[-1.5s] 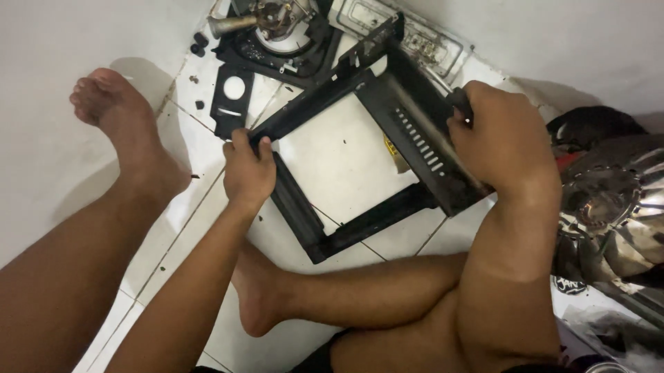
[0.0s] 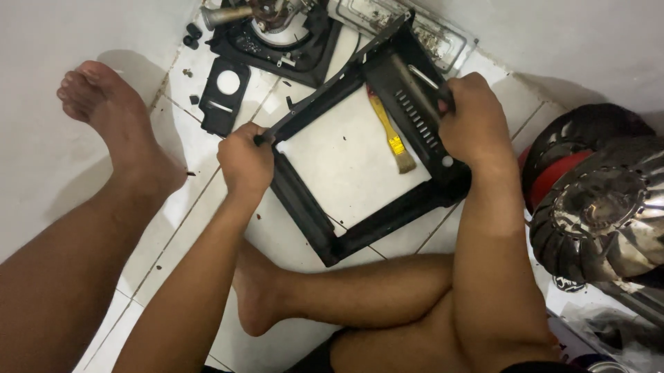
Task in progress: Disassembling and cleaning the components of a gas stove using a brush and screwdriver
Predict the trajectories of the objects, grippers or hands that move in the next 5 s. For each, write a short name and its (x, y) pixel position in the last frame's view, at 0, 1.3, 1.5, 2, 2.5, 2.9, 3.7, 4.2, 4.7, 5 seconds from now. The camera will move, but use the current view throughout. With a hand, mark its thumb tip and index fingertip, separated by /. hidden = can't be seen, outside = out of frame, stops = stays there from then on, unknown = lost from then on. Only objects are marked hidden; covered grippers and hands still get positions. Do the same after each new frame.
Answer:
black square stove frame: (358, 161) (371, 169) stops
black vented side panel: (417, 116) (396, 113) (386, 130) (376, 131) stops
black front panel with logo: (337, 78) (355, 63) (365, 61) (364, 91) (369, 94) stops
dirty silver metal plate: (407, 29) (407, 29) (407, 29) (407, 29) (407, 29) (384, 17) (282, 120) (250, 132) (238, 132) (239, 131)
black-handled screwdriver: (262, 138) (281, 117) (288, 122) (290, 147) hidden hidden hidden hidden hidden hidden
small metal scraping tool: (434, 87) (436, 92) (434, 91) (428, 89) (460, 60) (434, 93) (349, 137) (277, 174) (273, 167) (269, 174)
left hand: (269, 141)/(269, 136) (282, 123)/(285, 109) (290, 126)/(293, 111) (295, 151)/(302, 131) (325, 54)/(333, 34) (348, 39)/outside (268, 188)/(250, 144) (233, 151)/(252, 131) (234, 153)/(254, 131) (241, 154)/(260, 129)
right hand: (451, 107)/(445, 111) (443, 106)/(434, 93) (404, 116)/(389, 103) (411, 84)/(419, 90) (444, 64)/(458, 67) (439, 106)/(442, 115) (352, 130)/(395, 44) (291, 175)/(283, 113) (279, 171)/(275, 120) (276, 175)/(268, 124)

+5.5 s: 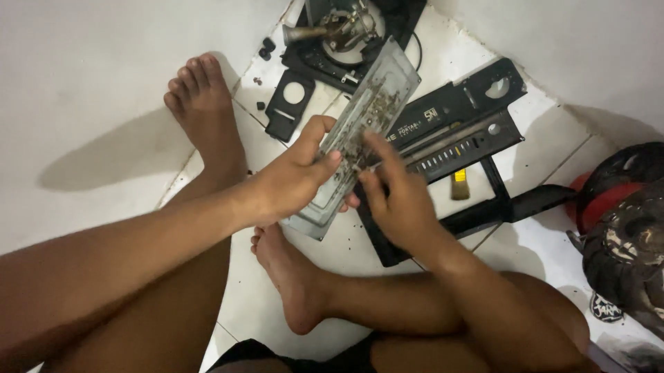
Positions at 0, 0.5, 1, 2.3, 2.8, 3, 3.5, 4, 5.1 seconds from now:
dirty silver metal plate: (353, 138) (353, 133) (344, 140) (339, 141) (327, 145) (331, 145) (331, 145) (327, 143) (324, 147)
small metal scraping tool: (361, 172) (358, 178) (358, 177) (346, 194) (356, 182) (352, 185) (348, 189) (357, 182) (355, 171)
left hand: (339, 157)/(353, 139) (338, 153)/(348, 134) (340, 155)/(353, 137) (332, 152)/(340, 132) (332, 155)/(341, 133) (334, 155)/(343, 137) (339, 155)/(348, 135) (334, 157)/(344, 137) (333, 153)/(349, 141)
right hand: (367, 175)/(367, 132) (362, 181)/(363, 138) (360, 185)/(378, 128) (355, 188)/(370, 132) (361, 181)/(377, 125) (362, 182)/(377, 124) (358, 184)/(372, 127) (364, 181)/(380, 129) (365, 177)/(376, 123)

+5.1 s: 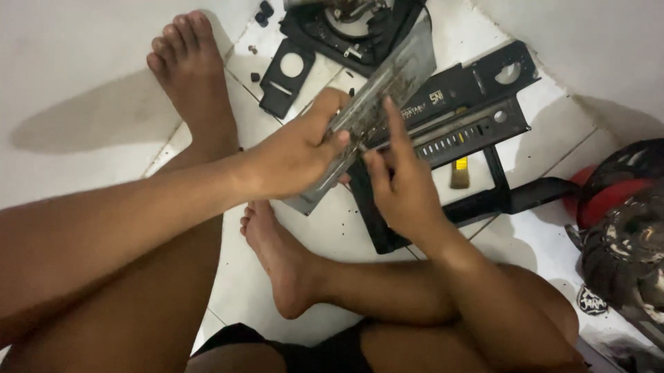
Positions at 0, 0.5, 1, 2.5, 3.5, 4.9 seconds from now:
dirty silver metal plate: (363, 112) (362, 116) (354, 124) (351, 133) (345, 130) (349, 127)
left hand: (343, 129)/(360, 116) (346, 132)/(358, 118) (340, 141)/(352, 129) (334, 143)/(346, 132) (338, 139)/(348, 125) (349, 140)/(358, 127)
right hand: (372, 156)/(389, 98) (374, 152)/(398, 94) (374, 152)/(396, 97) (365, 162)/(378, 105) (365, 153)/(386, 91) (375, 149)/(400, 82)

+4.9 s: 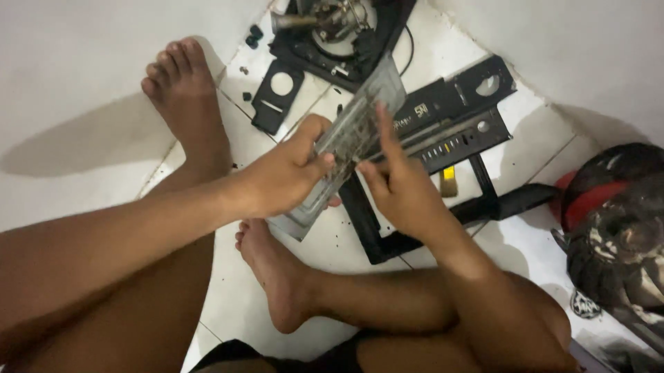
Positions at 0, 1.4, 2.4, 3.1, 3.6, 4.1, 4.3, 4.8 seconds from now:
dirty silver metal plate: (338, 145) (349, 120) (359, 84) (359, 99) (363, 119) (339, 89) (275, 45) outside
yellow paintbrush: (448, 175) hidden (470, 167) (548, 92) (474, 164) (462, 129) (464, 148) (464, 148)
small metal scraping tool: (359, 163) hidden (467, 165) (556, 97) (503, 132) (465, 157) (450, 167) hidden
left hand: (338, 157)/(347, 144) (333, 139)/(339, 118) (327, 141)/(333, 103) (281, 118)/(288, 91) (338, 158)/(348, 132) (317, 137)/(313, 110) (293, 118)/(251, 83) outside
right hand: (364, 165)/(385, 101) (417, 125)/(436, 94) (467, 182)/(474, 172) (516, 118)/(515, 114) (415, 165)/(435, 159) (431, 158)/(449, 177) (437, 167)/(453, 179) unknown

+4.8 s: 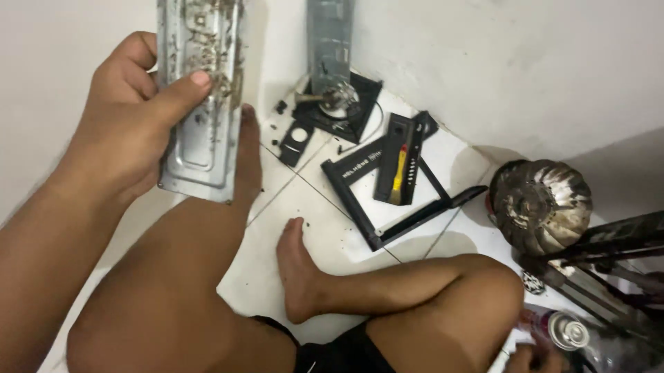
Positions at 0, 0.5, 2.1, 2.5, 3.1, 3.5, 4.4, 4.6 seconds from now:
black square stove frame: (389, 186) (389, 186) (389, 186) (389, 186) (425, 167) (416, 167) (406, 179) (406, 179)
black front panel with logo: (373, 155) (373, 155) (373, 155) (373, 155) (390, 144) (388, 126) (366, 110) (366, 110)
dirty silver metal plate: (200, 67) (169, 74) (285, 76) (278, 64) (286, 69) (292, 78) (323, 69) (328, 55)
black-handled screwdriver: hidden hidden hidden hidden hidden hidden (377, 158) (364, 118)
left hand: (202, 83)/(191, 62) (162, 98)/(148, 41) (282, 94)/(277, 84) (278, 87)/(272, 73) (287, 97)/(282, 75) (291, 101)/(286, 84) (319, 91)/(313, 76) (329, 75)/(325, 65)

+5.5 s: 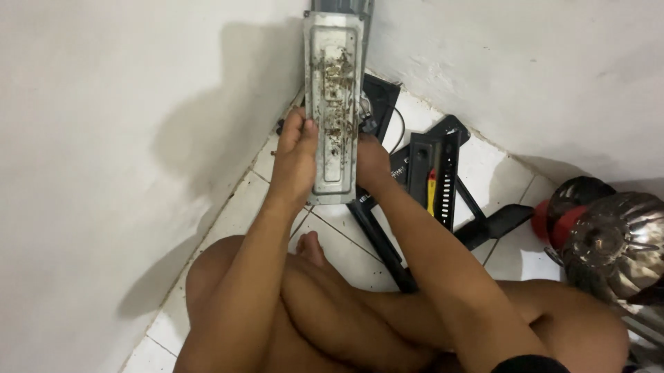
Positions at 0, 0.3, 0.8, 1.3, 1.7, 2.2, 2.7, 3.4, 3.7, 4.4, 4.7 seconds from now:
dirty silver metal plate: (333, 107) (323, 120) (342, 202) (360, 228) (360, 229) (364, 229) (369, 235) (363, 232) (361, 231) (357, 240) (358, 242)
small metal scraping tool: hidden (370, 145) (382, 245) (387, 256) (386, 256) (387, 266) (389, 271) (390, 265) (387, 263) (386, 248) (386, 244)
left hand: (310, 124)/(323, 119) (331, 134)/(320, 114) (349, 232)/(336, 191) (373, 254)/(357, 219) (371, 257)/(350, 221) (374, 261)/(363, 234) (396, 279)/(364, 236) (391, 270)/(364, 236) (380, 260)/(362, 234) (373, 258)/(357, 227) (373, 260)/(361, 233)
right hand: (349, 152)/(350, 143) (374, 153)/(374, 141) (388, 248)/(394, 223) (391, 264)/(398, 233) (395, 266)/(395, 248) (395, 272)/(394, 258) (399, 277)/(399, 266) (392, 269)/(387, 259) (390, 269)/(385, 259) (386, 254)/(386, 245) (388, 249)/(386, 242)

